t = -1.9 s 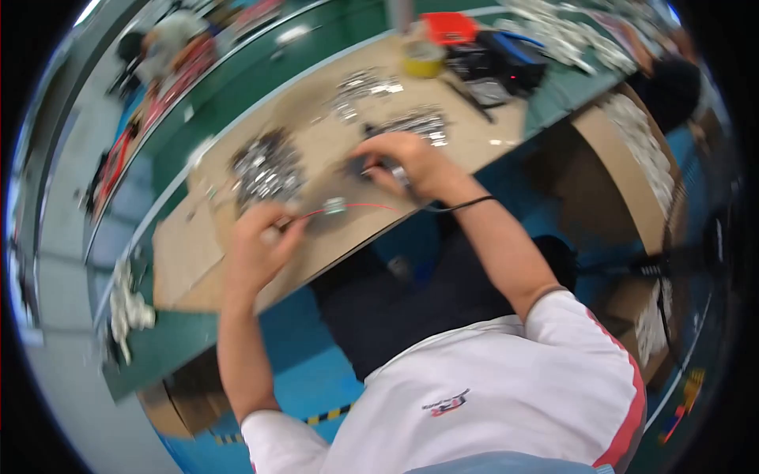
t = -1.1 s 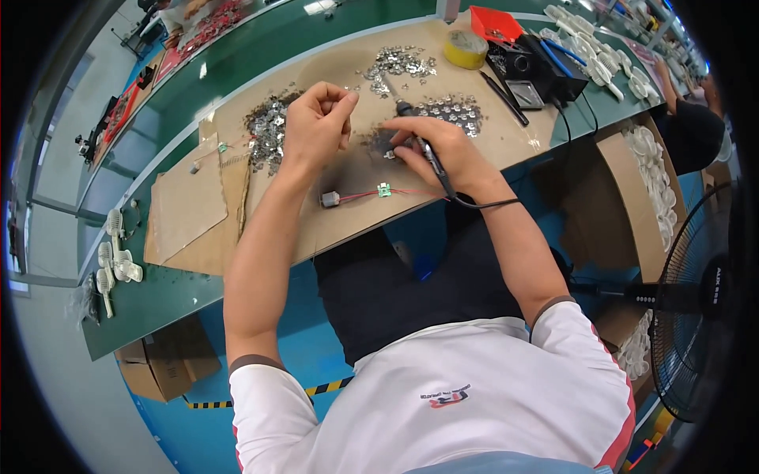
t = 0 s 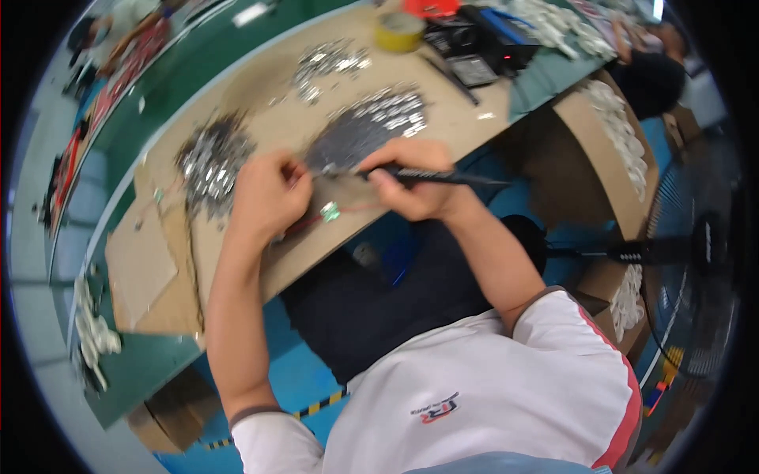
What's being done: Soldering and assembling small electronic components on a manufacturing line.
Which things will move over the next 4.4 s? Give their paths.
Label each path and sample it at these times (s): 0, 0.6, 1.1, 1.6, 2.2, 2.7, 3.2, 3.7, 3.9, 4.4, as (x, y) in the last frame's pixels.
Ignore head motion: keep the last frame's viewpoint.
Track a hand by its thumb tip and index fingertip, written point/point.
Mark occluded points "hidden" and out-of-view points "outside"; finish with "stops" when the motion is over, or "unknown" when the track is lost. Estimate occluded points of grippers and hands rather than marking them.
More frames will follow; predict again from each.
black soldering iron: (415, 175) (414, 176) (413, 174) (416, 170) (371, 193) (371, 197) (411, 178) stops
small green circuit board with red wires and motor: (330, 212) (330, 212) (330, 212) (330, 212) (330, 212) (301, 193) (299, 187) stops
left hand: (301, 178)/(297, 179) (301, 180)/(296, 182) (304, 179)/(302, 178) (307, 177)/(304, 177) (316, 172)/(326, 164) (314, 175)/(309, 179) (309, 175)/(303, 176) stops
right hand: (379, 176)/(371, 166) (375, 178)/(367, 169) (381, 175)/(371, 165) (384, 169)/(373, 160) (350, 202)/(335, 183) (353, 190)/(340, 172) (376, 170)/(365, 160) (377, 177)/(367, 170) stops

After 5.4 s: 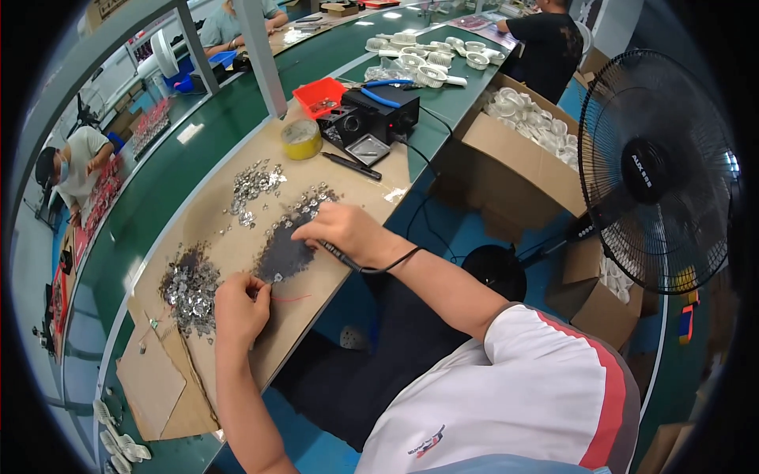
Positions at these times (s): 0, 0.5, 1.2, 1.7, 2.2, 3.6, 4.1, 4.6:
black soldering iron: (326, 245) (307, 266) (307, 269) (320, 247) (354, 243) (353, 254) stops
small green circuit board with red wires and motor: (257, 294) (257, 293) (254, 293) (243, 299) (257, 300) (267, 297) stops
thin solder wire: hidden hidden hidden hidden (272, 263) (286, 279) (288, 278) hidden
left hand: (264, 289)/(258, 290) (264, 289)/(258, 290) (261, 289)/(255, 290) (241, 268)/(228, 258) (266, 269)/(264, 271) (283, 285)/(280, 285) (284, 281)/(282, 282) (290, 292)/(287, 287)
right hand: (316, 244)/(299, 237) (304, 272)/(291, 267) (302, 274)/(290, 270) (296, 248)/(284, 232) (330, 244)/(323, 244) (329, 261)/(324, 258) stops

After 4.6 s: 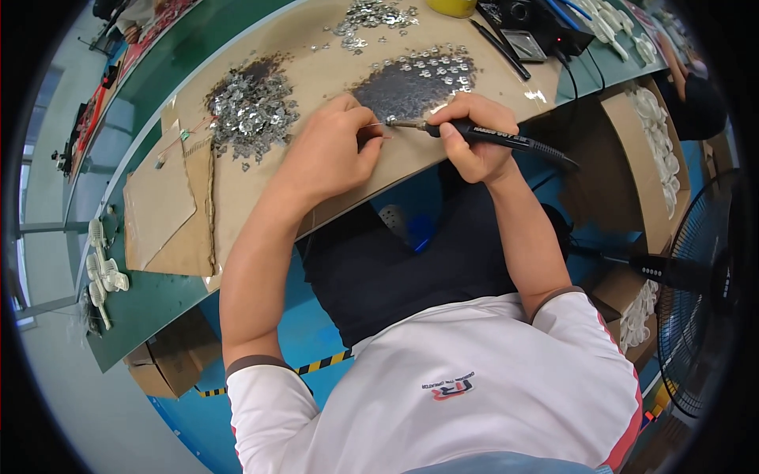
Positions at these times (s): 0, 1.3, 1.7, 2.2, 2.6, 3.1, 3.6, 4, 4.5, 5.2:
black soldering iron: (480, 134) (481, 133) (480, 133) (478, 122) (357, 55) (320, 59) (420, 94) (419, 95) (419, 91) (409, 101)
small green circuit board with red wires and motor: (356, 137) (359, 132) (360, 131) (357, 130) (350, 130) (350, 128) (317, 128) (317, 119) outside outside
left hand: (374, 142)/(372, 135) (375, 127)/(366, 123) (376, 127)/(367, 123) (377, 127)/(370, 125) (379, 125)/(370, 125) (380, 127)/(374, 124) (348, 122)/(335, 111) (296, 158)/(285, 160) (215, 20)/(214, 25) (156, 155)/(157, 156)
right hand: (448, 126)/(441, 120) (448, 125)/(442, 120) (449, 125)/(444, 119) (461, 106)/(453, 100) (323, 68)/(306, 53) (307, 84)/(286, 67) (401, 101)/(389, 81) (398, 96)/(387, 77) (401, 95)/(389, 76) (399, 109)/(382, 91)

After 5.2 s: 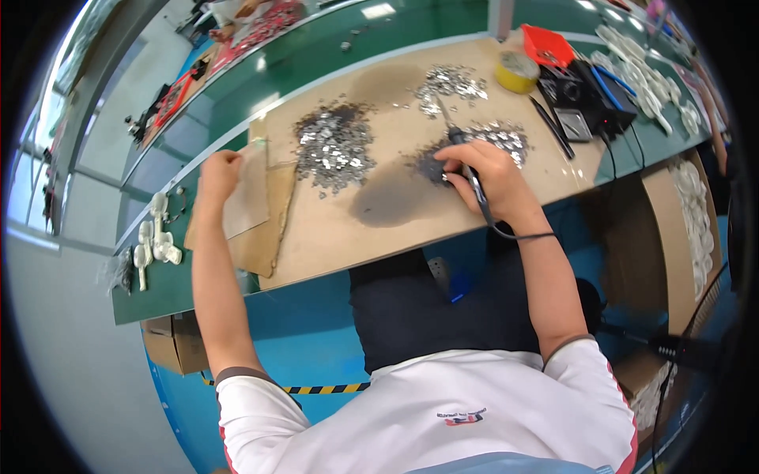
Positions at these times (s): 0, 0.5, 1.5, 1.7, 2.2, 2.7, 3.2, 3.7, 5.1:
black soldering iron: (467, 169) (479, 160) (503, 182) (506, 188) (499, 202) (501, 199) (500, 198) (500, 199) (469, 204)
small green circuit board with red wires and motor: (257, 145) (416, 209) (423, 216) (423, 216) (423, 216) (423, 216) (423, 216) (423, 216) (414, 195)
thin solder wire: hidden hidden hidden (415, 164) (416, 182) (417, 182) (418, 182) (420, 181) hidden
left hand: (239, 160)/(239, 160) (377, 205)/(378, 196) (399, 144)/(392, 150) (403, 164)/(399, 164) (405, 179)/(403, 178) (405, 180)/(404, 179) (407, 182)/(406, 180) (410, 181)/(408, 179) (421, 205)/(428, 196)
right hand: (458, 175)/(446, 158) (456, 165)/(450, 143) (479, 173)/(475, 147) (484, 178)/(476, 162) (475, 194)/(469, 184) (475, 193)/(469, 184) (475, 190)/(469, 182) (476, 190)/(470, 181) (451, 197)/(446, 176)

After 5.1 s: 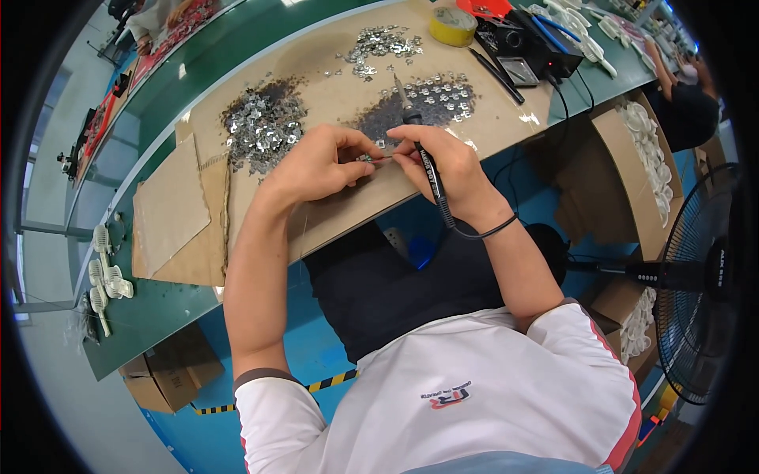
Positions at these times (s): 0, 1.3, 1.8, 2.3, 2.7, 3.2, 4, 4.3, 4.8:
black soldering iron: (425, 160) (457, 135) (458, 156) (457, 155) (456, 155) (442, 113) (430, 146) stops
small green circuit board with red wires and motor: (362, 161) (349, 150) stops
left hand: (370, 171)/(377, 161) (359, 146)/(352, 144) stops
right hand: (403, 157)/(395, 134) (424, 135)/(420, 109) (426, 146)/(416, 140) (427, 145)/(417, 140) (427, 146)/(415, 140) (413, 101)/(403, 84) (409, 134)/(398, 123) (408, 136)/(397, 124) (405, 140)/(395, 131)

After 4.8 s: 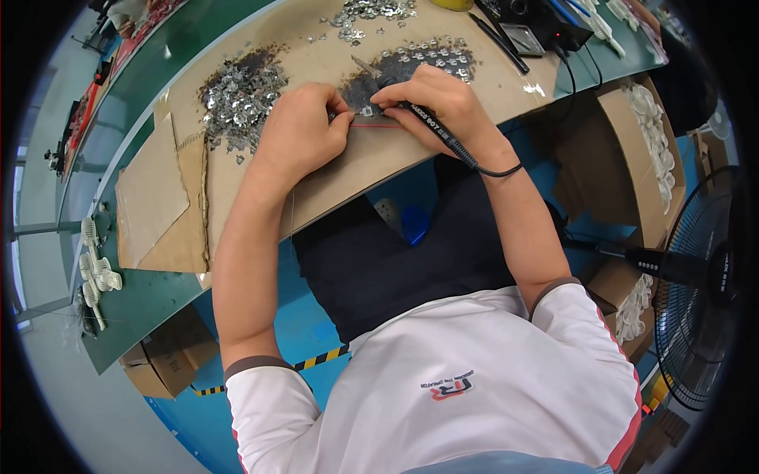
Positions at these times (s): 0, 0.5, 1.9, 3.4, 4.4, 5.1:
black soldering iron: (425, 116) (420, 114) (488, 101) (476, 126) stops
small green circuit board with red wires and motor: (334, 120) (306, 115) (324, 104) (337, 122) (329, 110) (325, 107)
thin solder wire: hidden hidden (361, 83) (371, 119) (366, 105) hidden
small silver metal contact: (365, 110) (338, 106) hidden hidden hidden hidden
left hand: (345, 114)/(337, 113) (320, 111)/(312, 110) (354, 90)/(346, 94) (359, 122)/(356, 122) (361, 110)/(355, 101) (346, 96)/(339, 93)
right hand: (396, 107)/(385, 98) (395, 107)/(382, 96) (458, 88)/(448, 78) (441, 115)/(432, 111) (438, 115)/(432, 113) (446, 112)/(435, 109)

